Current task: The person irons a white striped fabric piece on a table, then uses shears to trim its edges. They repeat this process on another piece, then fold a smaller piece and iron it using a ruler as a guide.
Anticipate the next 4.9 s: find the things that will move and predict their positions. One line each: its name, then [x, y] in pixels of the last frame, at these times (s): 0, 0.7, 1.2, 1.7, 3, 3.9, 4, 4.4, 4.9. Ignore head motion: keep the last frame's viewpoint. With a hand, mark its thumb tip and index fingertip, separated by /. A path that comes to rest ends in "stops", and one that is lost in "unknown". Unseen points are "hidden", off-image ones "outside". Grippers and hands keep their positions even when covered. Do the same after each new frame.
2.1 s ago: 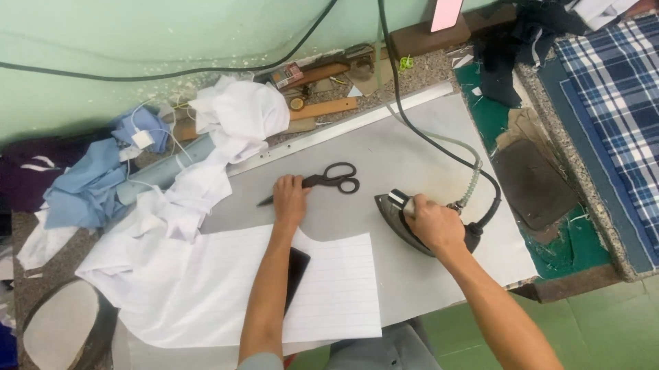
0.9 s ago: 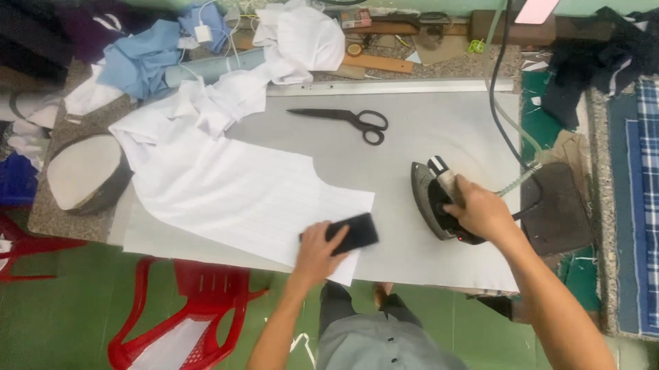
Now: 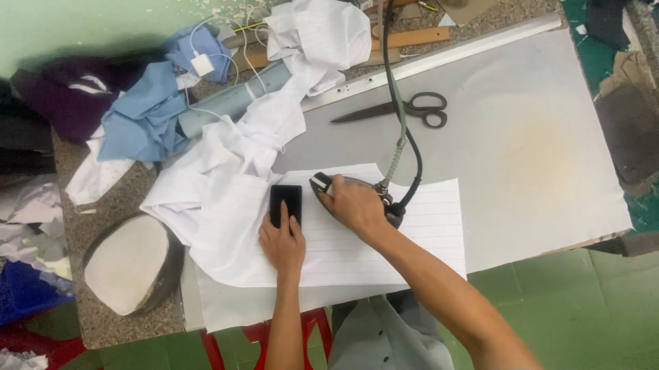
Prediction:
steam iron: [350, 202] [448, 203] [564, 178] outside hidden hidden hidden hidden hidden
black tailor's shears: [396, 108] [396, 108] [396, 108] [396, 108] [412, 104] [447, 120] [446, 119] [455, 123] [479, 121]
black rectangular weight block: [286, 214] [281, 214] [322, 216] [500, 145] [504, 117] [515, 73] stops
left hand: [291, 219]/[285, 203] [295, 220]/[280, 204] [351, 223]/[332, 205] [533, 149]/[522, 127] [544, 149]/[520, 129] [395, 190]/[391, 186] [394, 190]/[386, 187] [420, 218]/[410, 220] [399, 210]/[389, 212]
right hand: [322, 197]/[340, 193] [428, 184]/[449, 188] [543, 164]/[558, 164] outside [453, 110]/[430, 97] [470, 140]/[467, 126] [469, 140]/[466, 124] [480, 142]/[471, 121] [507, 135]/[506, 140]

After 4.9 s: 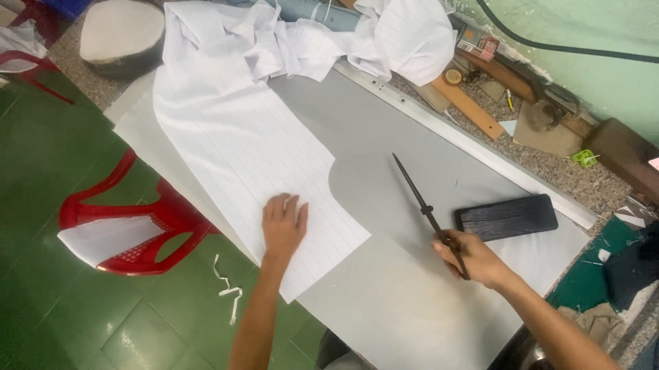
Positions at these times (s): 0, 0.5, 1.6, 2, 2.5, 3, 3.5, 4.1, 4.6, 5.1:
black tailor's shears: [427, 211] [438, 276] [402, 268] [400, 263] [403, 264] [388, 254] [382, 250] [373, 249] [366, 244] [362, 243]
left hand: [305, 203]/[297, 198] [343, 266]/[340, 256] [357, 243]/[357, 239] [360, 245]/[359, 239] [360, 244]/[358, 239] [359, 245]/[357, 239] [357, 248]/[355, 240] [353, 247]/[351, 240] [348, 249]/[345, 242] [346, 249]/[343, 242]
right hand: [433, 244]/[433, 250] [461, 322]/[466, 314] [425, 305]/[424, 306] [421, 304]/[429, 306] [427, 302]/[428, 302] [409, 292]/[420, 296] [403, 285]/[407, 288] [389, 285]/[400, 291] [384, 280]/[393, 287] [379, 276]/[389, 287]

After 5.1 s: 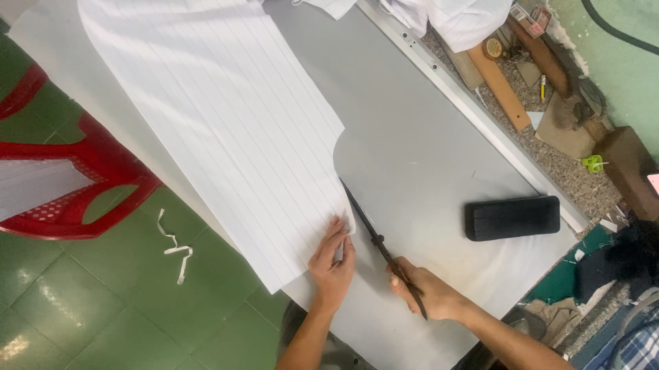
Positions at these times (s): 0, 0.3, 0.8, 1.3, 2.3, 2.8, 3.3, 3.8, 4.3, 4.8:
black tailor's shears: [378, 241] [373, 241] [417, 266] [391, 245] [397, 187] [402, 196] [393, 180] [377, 173] stops
left hand: [348, 238]/[346, 232] [348, 239]/[348, 232] [358, 236]/[358, 230] [357, 235]/[357, 230] [350, 237]/[350, 233] [314, 162]/[311, 151] [311, 123]/[307, 120] stops
right hand: [387, 276]/[390, 283] [381, 277]/[380, 282] [443, 303]/[426, 296] [406, 282]/[410, 290] [419, 212]/[411, 230] [424, 225]/[412, 236] [417, 204]/[404, 218] [390, 203]/[388, 209] [384, 203]/[382, 208] [390, 201]/[385, 207]

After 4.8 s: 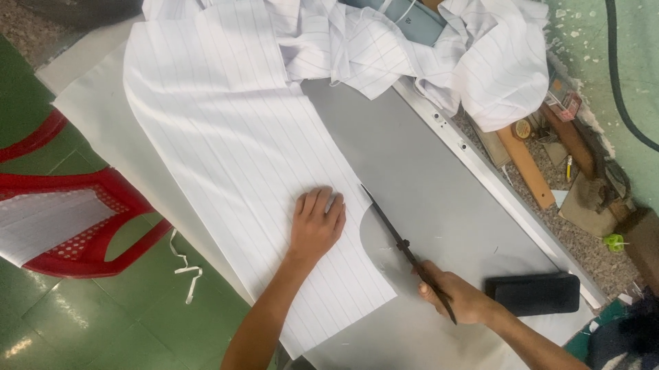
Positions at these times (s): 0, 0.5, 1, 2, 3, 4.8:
black tailor's shears: [404, 246] [390, 231] [381, 218] [369, 204] [459, 254] [468, 245]
white striped fabric piece: [254, 175] [254, 175] [254, 175] [254, 175] [254, 175] outside
left hand: [340, 202]/[340, 197] [339, 201]/[339, 194] [338, 203]/[340, 193] [335, 203]/[339, 193] [334, 208]/[337, 199] outside
right hand: [420, 285]/[410, 279] [399, 268]/[403, 272] [387, 250]/[395, 257] [371, 234]/[379, 247] [435, 288]/[462, 277] outside

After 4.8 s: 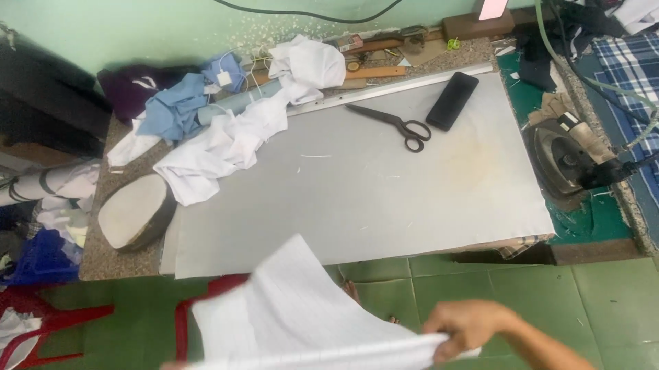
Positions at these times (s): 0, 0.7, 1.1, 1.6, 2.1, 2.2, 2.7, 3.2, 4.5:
white striped fabric piece: [304, 324] [339, 195] [334, 186] [334, 186] [334, 186] [334, 186] [335, 213] [329, 215] [329, 215]
blue tailor's chalk: hidden hidden outside outside [385, 145] [393, 164] [371, 172] [352, 179] [319, 171]
left hand: [214, 322]/[216, 305] [326, 203]/[318, 182] [365, 173]/[350, 153] [369, 167]/[354, 148] [353, 180]/[341, 165] [308, 195]/[295, 182] [243, 247]/[237, 263] [322, 216]/[319, 197] [296, 192]/[289, 177]
right hand: [431, 352]/[441, 343] [386, 206]/[391, 186] [463, 55]/[460, 50] outside [388, 156]/[386, 157] [393, 176]/[392, 175] [377, 216]/[378, 209] [351, 187]/[351, 184] [324, 175]/[323, 176]

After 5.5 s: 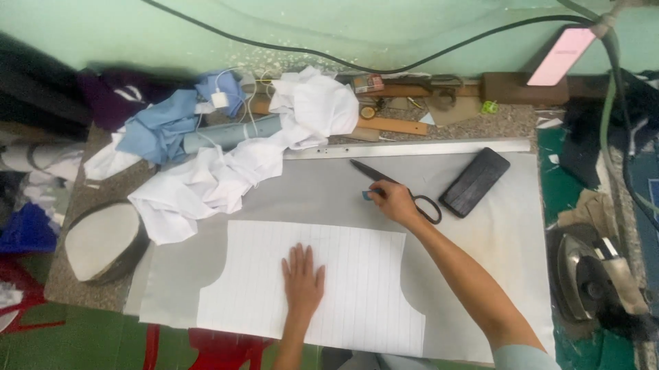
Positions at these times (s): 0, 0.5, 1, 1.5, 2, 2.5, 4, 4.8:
white striped fabric piece: [314, 285] [314, 285] [314, 287] [256, 344] outside outside hidden hidden
blue tailor's chalk: [368, 195] [355, 183] stops
left hand: [322, 266]/[307, 246] [325, 288]/[302, 271] [322, 289]/[300, 277] [302, 318]/[267, 309] outside outside [350, 229]/[336, 208] [190, 283]/[158, 275]
right hand: [371, 193]/[371, 189] [335, 205]/[331, 204] [320, 227]/[324, 223] [247, 322]/[233, 313] [34, 369]/[23, 355] outside [407, 192]/[416, 173] [249, 189]/[273, 168]

